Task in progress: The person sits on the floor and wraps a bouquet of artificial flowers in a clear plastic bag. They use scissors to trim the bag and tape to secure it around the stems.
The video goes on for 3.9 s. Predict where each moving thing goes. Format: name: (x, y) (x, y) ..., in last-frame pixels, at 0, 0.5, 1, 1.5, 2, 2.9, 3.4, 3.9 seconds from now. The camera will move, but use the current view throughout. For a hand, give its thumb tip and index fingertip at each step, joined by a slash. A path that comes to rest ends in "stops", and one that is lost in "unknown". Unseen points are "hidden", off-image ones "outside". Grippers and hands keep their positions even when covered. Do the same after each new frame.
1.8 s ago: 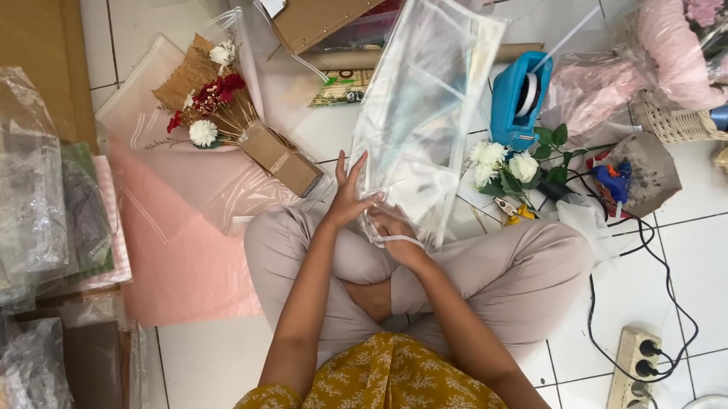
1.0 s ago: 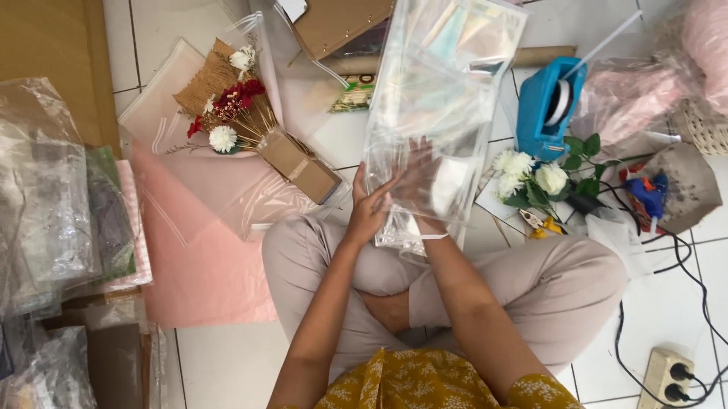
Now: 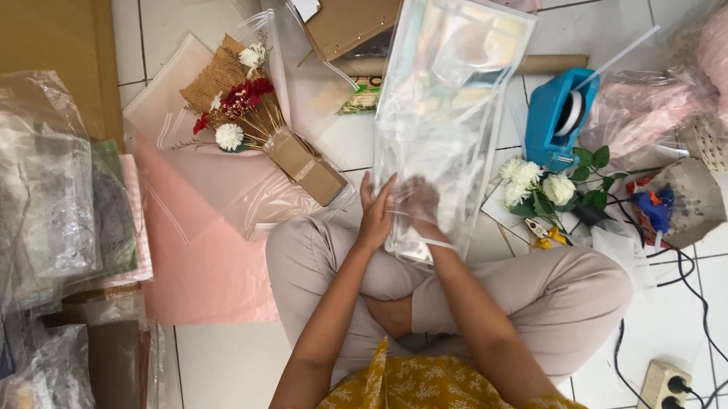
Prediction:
pack of iridescent plastic sheets: (447, 123) (452, 140) (467, 144) (473, 139) stops
clear white-edged wrapping sheet: (438, 170) (513, 261) (447, 147) (432, 156) (398, 152) (463, 141) (423, 148) (411, 136)
left hand: (390, 198)/(396, 175) (378, 193)/(382, 178) (385, 199)/(381, 170) (390, 190)/(376, 175) (355, 178)/(354, 181) (378, 190)/(372, 177) (386, 185)/(376, 175) (383, 173)/(386, 158)
right hand: (405, 184)/(405, 186) (540, 278)/(526, 255) (442, 191)/(436, 165) (391, 245)/(389, 211) (453, 177)/(467, 164) (519, 165)/(521, 166) (454, 185)/(456, 186) (447, 199)/(446, 191)

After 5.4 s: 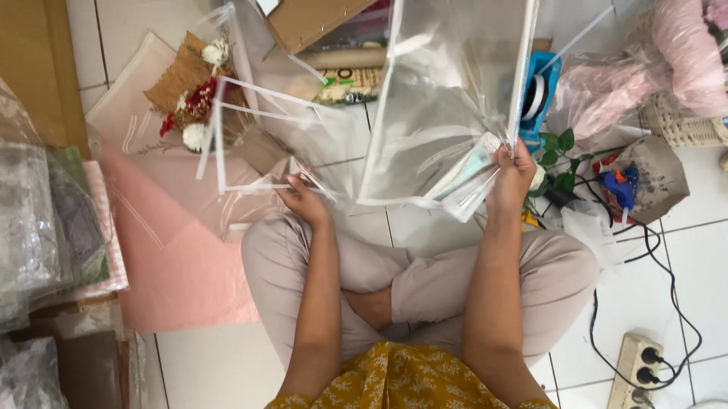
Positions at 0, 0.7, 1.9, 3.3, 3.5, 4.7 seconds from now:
pack of iridescent plastic sheets: (457, 102) (370, 48) stops
clear white-edged wrapping sheet: (279, 139) (344, 142) (398, 173) (378, 169) (373, 162) (385, 167)
left hand: (291, 172)/(288, 171) (334, 161)/(335, 142) (340, 180)/(343, 170) (333, 179)/(342, 170) (339, 178)/(350, 170) (378, 202)/(375, 180)
right hand: (501, 145)/(509, 127) (426, 123)/(427, 116) (479, 172)/(474, 163) (391, 191)/(392, 174) (411, 174)/(421, 173) (426, 179)/(423, 177)

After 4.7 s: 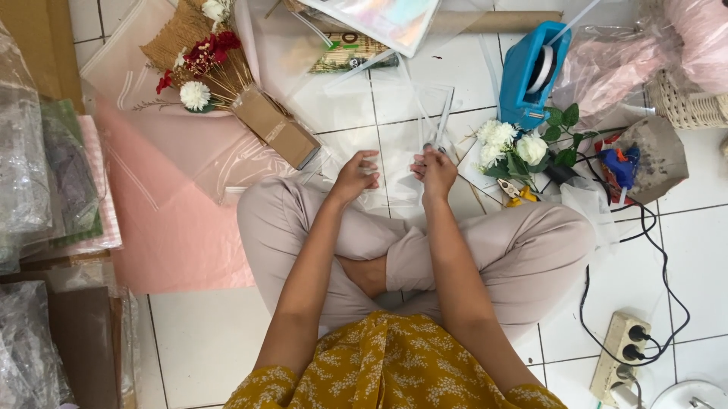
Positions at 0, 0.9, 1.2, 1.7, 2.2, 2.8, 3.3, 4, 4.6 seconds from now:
clear white-edged wrapping sheet: (387, 139) (387, 141) (391, 136) (392, 133) (392, 125) (392, 134) stops
piece of clear tape: hidden hidden hidden hidden hidden hidden (534, 111) (529, 128) (401, 141)
left hand: (378, 175)/(376, 152) (366, 168)/(364, 140) (363, 157)/(367, 135) (373, 161)/(376, 137) (373, 160)/(373, 132) stops
right hand: (427, 152)/(424, 151) (404, 181)/(396, 160) (388, 194)/(378, 176) (378, 170)/(372, 148) (374, 160)/(374, 137) (532, 122)/(549, 109) (538, 107)/(542, 110) (532, 131)/(534, 133) (406, 146)/(403, 136)

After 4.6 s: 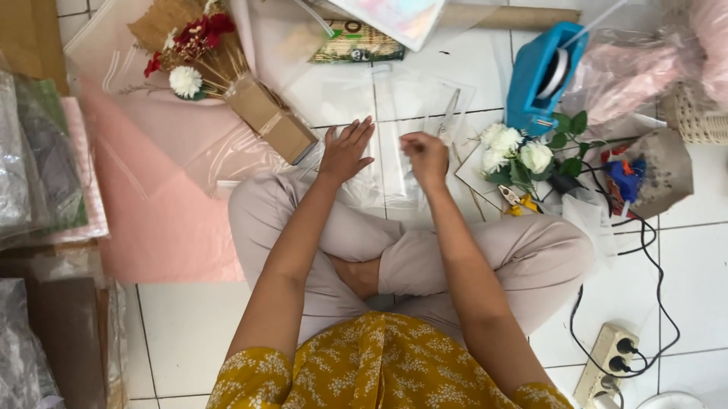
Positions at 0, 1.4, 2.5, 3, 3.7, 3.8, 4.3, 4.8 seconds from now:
clear white-edged wrapping sheet: (392, 134) (385, 126) (406, 136) (442, 115) (445, 113) (446, 112) (454, 106) (446, 109)
red and white flower bouquet with cardboard base: (224, 66) (224, 66) (235, 65) (356, 66) (378, 103) (378, 104) (379, 109) (378, 112)
piece of clear tape: (402, 141) (371, 150) hidden hidden hidden hidden hidden hidden
left hand: (372, 159)/(372, 127) (370, 161)/(365, 113) (303, 148)/(268, 126) (371, 183)/(349, 154) (382, 152)/(358, 136) (382, 138)/(352, 125) (371, 137)/(370, 140) (377, 137)/(367, 137)
right hand: (406, 146)/(403, 136) (368, 153)/(377, 144) (420, 151)/(420, 142) (434, 148)/(444, 134) (415, 152)/(428, 140) (415, 153)/(427, 141) (410, 149)/(413, 144) (410, 151)/(411, 149)

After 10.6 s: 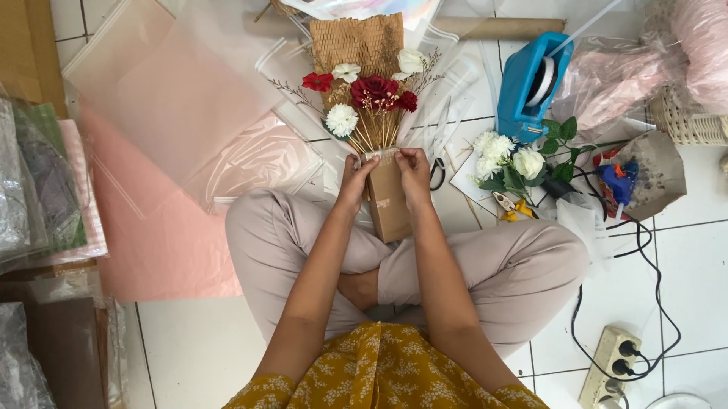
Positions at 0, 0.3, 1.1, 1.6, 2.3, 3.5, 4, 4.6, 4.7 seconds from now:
clear white-edged wrapping sheet: (442, 111) (442, 112) (443, 111) (447, 113) (465, 104) (466, 119) (471, 98) (459, 144) (458, 149)
red and white flower bouquet with cardboard base: (375, 127) (374, 127) (376, 128) (377, 129) (386, 112) (390, 99) (390, 110) (397, 151) (396, 152)
left hand: (379, 155)/(365, 154) (378, 155)/(363, 156) (382, 156)/(368, 157) (380, 156)/(368, 156) (378, 155)/(369, 138) (372, 131)/(358, 126) (370, 151)/(362, 147) (397, 219)/(377, 221) (402, 238)/(376, 246)
right hand: (398, 152)/(400, 149) (399, 153)/(398, 150) (398, 150)/(401, 147) (402, 153)/(401, 148) (388, 166)/(407, 149) (379, 155)/(403, 138) (391, 167)/(416, 146) (407, 191)/(431, 180) (411, 202)/(442, 188)

